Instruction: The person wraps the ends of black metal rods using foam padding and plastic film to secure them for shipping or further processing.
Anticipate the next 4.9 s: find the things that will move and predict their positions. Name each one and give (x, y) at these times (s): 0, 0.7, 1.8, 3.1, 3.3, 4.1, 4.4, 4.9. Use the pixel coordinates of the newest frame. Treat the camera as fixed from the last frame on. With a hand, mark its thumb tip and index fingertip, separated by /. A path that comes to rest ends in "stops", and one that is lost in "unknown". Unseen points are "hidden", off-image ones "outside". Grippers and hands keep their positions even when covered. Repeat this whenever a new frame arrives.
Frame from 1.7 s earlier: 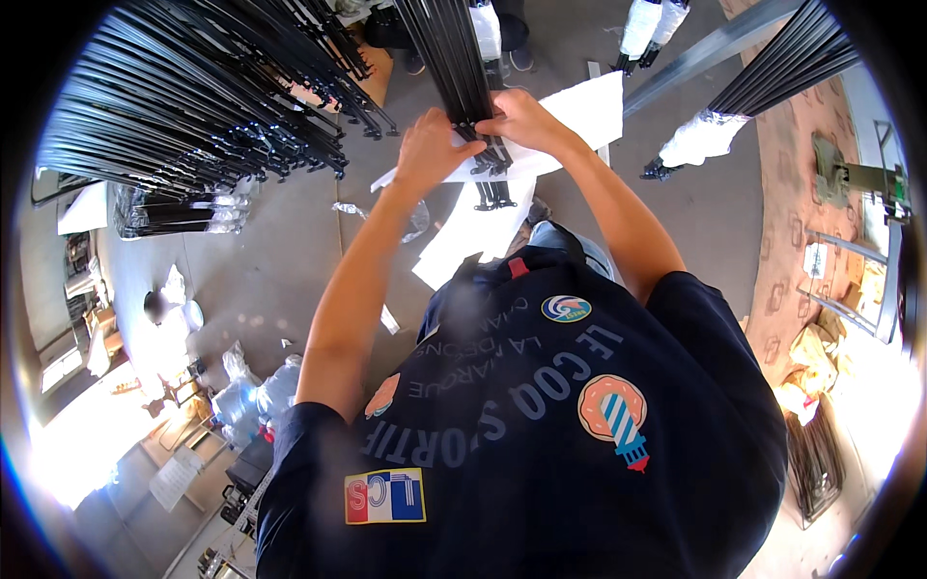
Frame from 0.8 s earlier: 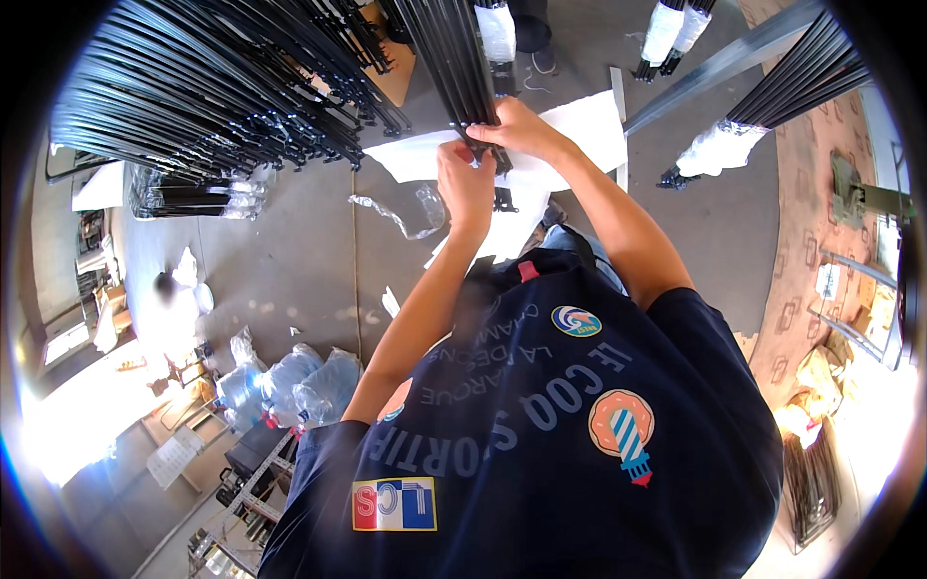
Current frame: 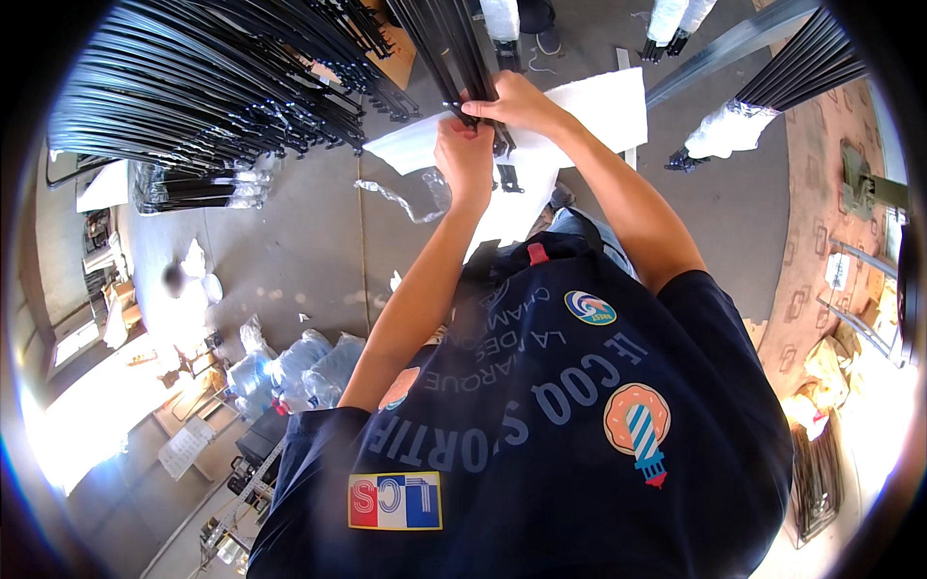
bundle of black metal rods: (458, 65) (449, 64) (467, 64) (421, 30) (404, 19) (365, 10) (370, 12) (431, 41)
white foam sheet: (530, 140) (514, 147) (530, 150) (528, 153) (529, 158) (540, 147) (535, 158) (533, 162)
left hand: (484, 126)/(468, 133) (480, 136)/(460, 129) (451, 124)/(456, 94) (453, 148)/(452, 121) (451, 148)/(456, 127) (456, 142)/(448, 161) (480, 162)/(456, 152) (496, 145)/(491, 124)
right hand: (464, 110)/(470, 102) (465, 119)/(465, 110) (510, 123)/(501, 110) (495, 134)/(493, 129) (493, 137)/(493, 129) (490, 138)/(472, 129) (487, 139)/(465, 125) (497, 133)/(477, 122)

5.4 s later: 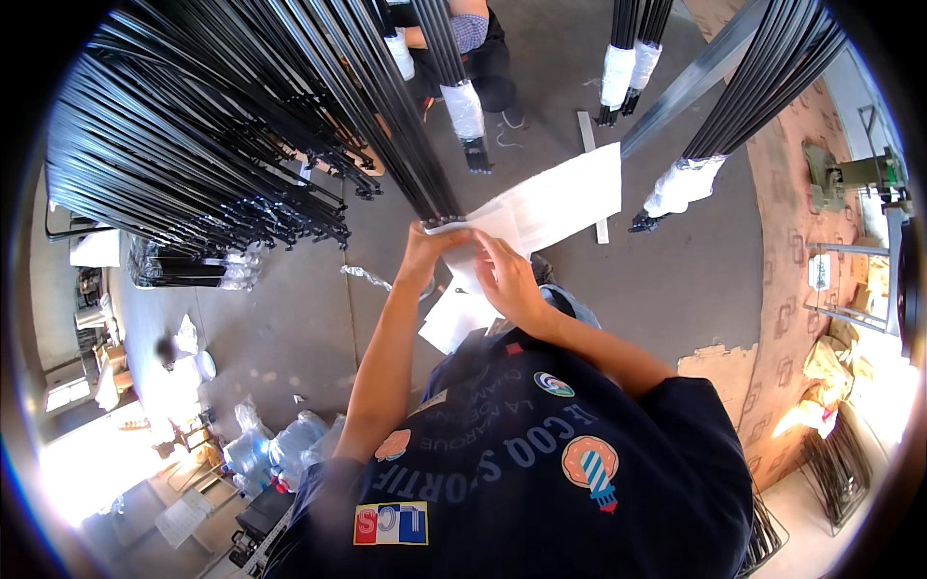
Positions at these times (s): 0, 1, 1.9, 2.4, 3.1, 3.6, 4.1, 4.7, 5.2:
bundle of black metal rods: (401, 140) (414, 145) (407, 137) (408, 144) (416, 144) (423, 146) (421, 145) (423, 137) (419, 145)
white foam sheet: (521, 220) (472, 256) (416, 255) (398, 248) (426, 281) (495, 230) (497, 233) (496, 221) (463, 245)
left hand: (467, 236)/(464, 223) (440, 241)/(429, 221) (409, 213)/(405, 214) (417, 196)/(398, 189) (426, 262)/(406, 255) (478, 235)/(484, 219) (468, 224)/(453, 188) (474, 218)/(469, 199) (466, 224)/(460, 205)
right hand: (477, 269)/(478, 238) (463, 249)/(447, 223) (448, 242)/(435, 212) (443, 239)/(434, 220) (443, 234)/(435, 222) (475, 207)/(462, 204) (490, 192)/(477, 186) (584, 208)/(587, 196) (452, 201)/(448, 201)

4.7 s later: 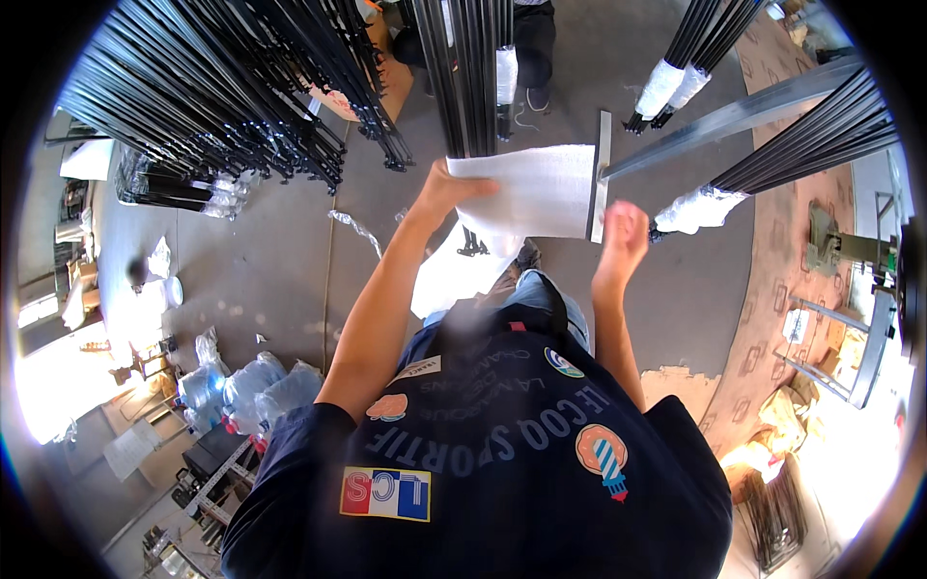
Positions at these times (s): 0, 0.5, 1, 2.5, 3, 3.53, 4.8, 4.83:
bundle of black metal rods: (465, 93) (436, 96) (414, 107) (326, 141) (313, 144) stops
white foam sheet: (519, 195) (473, 210) (447, 200) (387, 189) (444, 282) stops
roll of clear plastic film: hidden hidden hidden (505, 241) (470, 210) (460, 204) (506, 196) (506, 196)
left hand: (495, 187)/(494, 167) (487, 191)/(484, 170) (450, 180)/(428, 143) (397, 168)/(383, 167) (410, 192)/(414, 181) (444, 178)/(445, 179) stops
right hand: (606, 206)/(611, 195) (473, 165)/(468, 164) (442, 183)/(429, 178) (521, 241)/(510, 210) (494, 195)/(465, 173) (466, 204)/(465, 163) (489, 187)/(521, 150) (490, 186)/(522, 150)

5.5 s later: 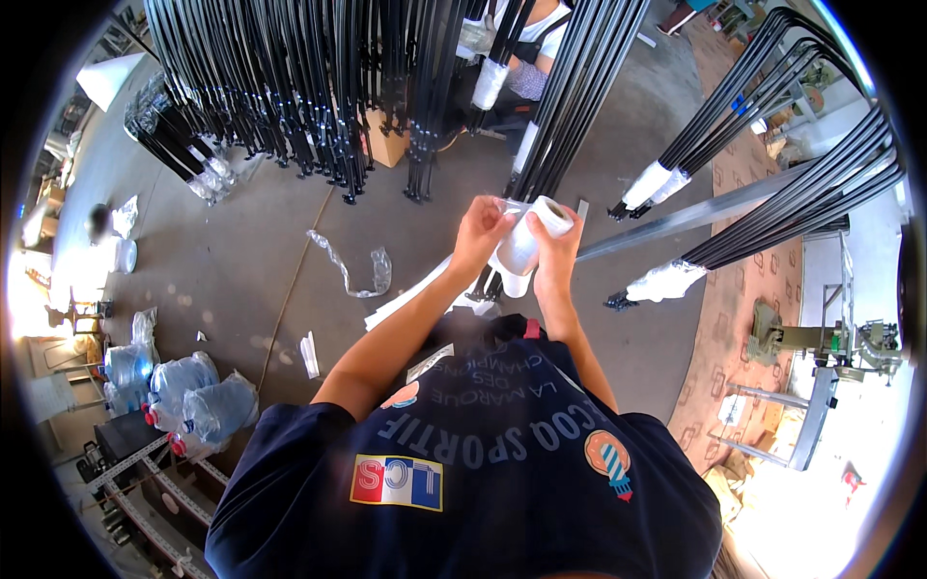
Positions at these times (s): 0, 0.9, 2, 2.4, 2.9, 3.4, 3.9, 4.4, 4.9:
white foam sheet: (513, 275) (513, 275) (513, 275) (513, 275) (513, 275) (499, 262) (502, 258) (500, 265) (496, 271)
roll of clear plastic film: (532, 236) (532, 234) (526, 234) (530, 237) (534, 244) (532, 248) (540, 201) (475, 185) (463, 188)
left hand: (505, 210)/(503, 207) (497, 202)/(495, 210) (508, 189)/(508, 191) (522, 200)/(529, 208) (511, 200)/(519, 206) (510, 198)/(516, 204) (498, 202)/(512, 215) (489, 208)/(508, 209) (485, 220)/(474, 230)
right hand: (531, 215)/(557, 207) (536, 216)/(558, 206) (531, 216)/(554, 208) (538, 224)/(555, 206) (539, 230)/(560, 218) (545, 237)/(553, 216) (531, 176)/(528, 160) (501, 182)/(482, 156) (493, 178)/(468, 154)

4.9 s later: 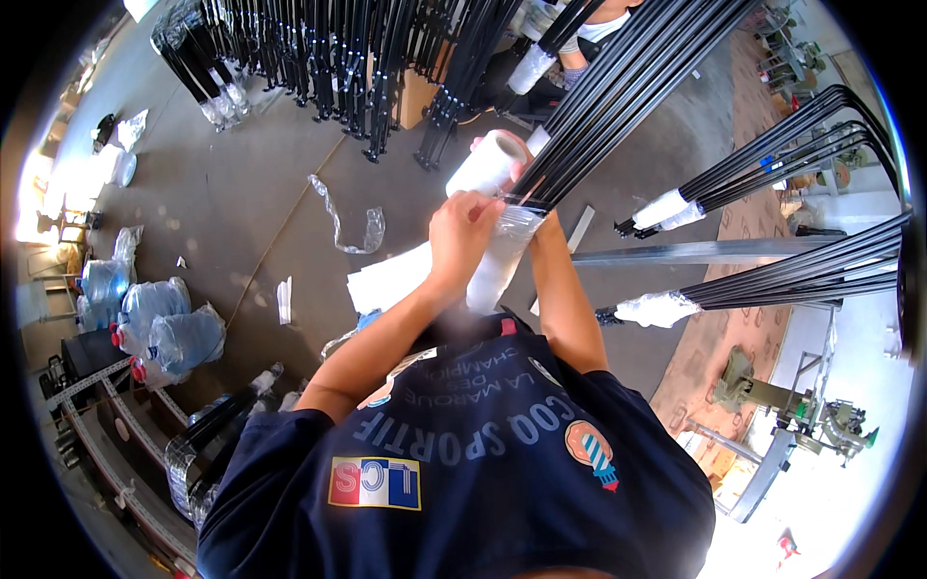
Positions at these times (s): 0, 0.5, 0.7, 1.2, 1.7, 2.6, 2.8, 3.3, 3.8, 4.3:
bundle of black metal rods: (597, 127) (610, 122) (620, 124) (622, 122) (620, 117) (596, 133) (590, 134) (598, 141) (572, 126) (588, 141)
white foam sheet: (498, 261) (505, 259) (515, 256) (509, 259) (505, 286) (508, 257) (508, 254) (519, 259) (490, 252) (487, 256)
roll of clear plastic film: (485, 168) (492, 179) (501, 181) (489, 198) (537, 247) (544, 250) (552, 260) (510, 188) (468, 200) (460, 201)
left hand: (500, 205)/(486, 213) (511, 198)/(488, 157) (522, 200)/(495, 163) (516, 214)/(493, 177) (538, 275)/(549, 217) (561, 197)/(571, 199) (555, 197)/(565, 201) (560, 202)/(574, 213) (460, 203)/(451, 157) (474, 224)/(468, 193)
right hand: (519, 166)/(497, 135) (529, 160)/(510, 137) (580, 186)/(548, 175) (527, 193)/(534, 182) (544, 186)/(535, 178) (563, 245)/(565, 218) (564, 253)/(577, 232) (517, 198)/(515, 177) (483, 192)/(466, 169) (513, 204)/(506, 190)

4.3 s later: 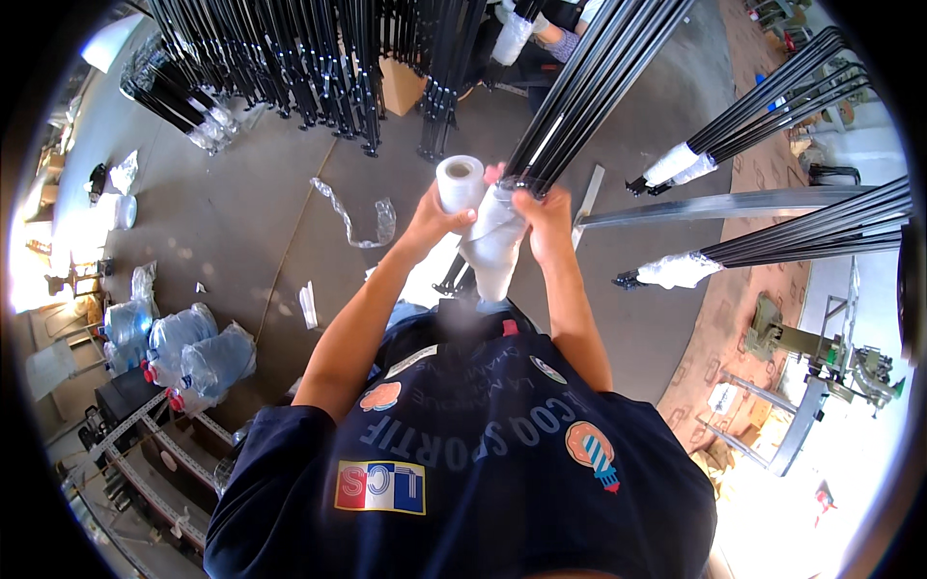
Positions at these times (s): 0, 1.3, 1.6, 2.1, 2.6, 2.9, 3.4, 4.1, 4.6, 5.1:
bundle of black metal rods: (582, 109) (579, 137) (547, 139) (542, 131) (548, 121) (554, 124) (566, 143) (548, 126) (576, 114) (591, 116)
white foam sheet: (495, 243) (528, 222) (508, 234) (499, 232) (482, 221) (492, 205) (501, 223) (482, 222) (482, 230) (494, 239)
roll of clear plastic film: (459, 190) (489, 280) (534, 306) (481, 257) (432, 213) (416, 243) (447, 287) hidden hidden (464, 223)
left hand: (477, 212)/(467, 179) (503, 224)/(514, 194) (514, 229)/(530, 213) (502, 235)/(494, 216) (442, 248)/(438, 202) (428, 277)/(426, 230) (401, 287)/(437, 259) (440, 265)/(454, 246) (443, 268)/(446, 255) (462, 238)/(471, 203)
right hand: (513, 189)/(504, 173) (474, 297)/(504, 253) (530, 312)/(547, 287) (491, 208)/(477, 188) (473, 233)/(474, 203) (462, 245)/(479, 223) (422, 290)/(462, 264) (493, 239)/(492, 210) (494, 231)/(484, 212) (493, 219)/(478, 207)

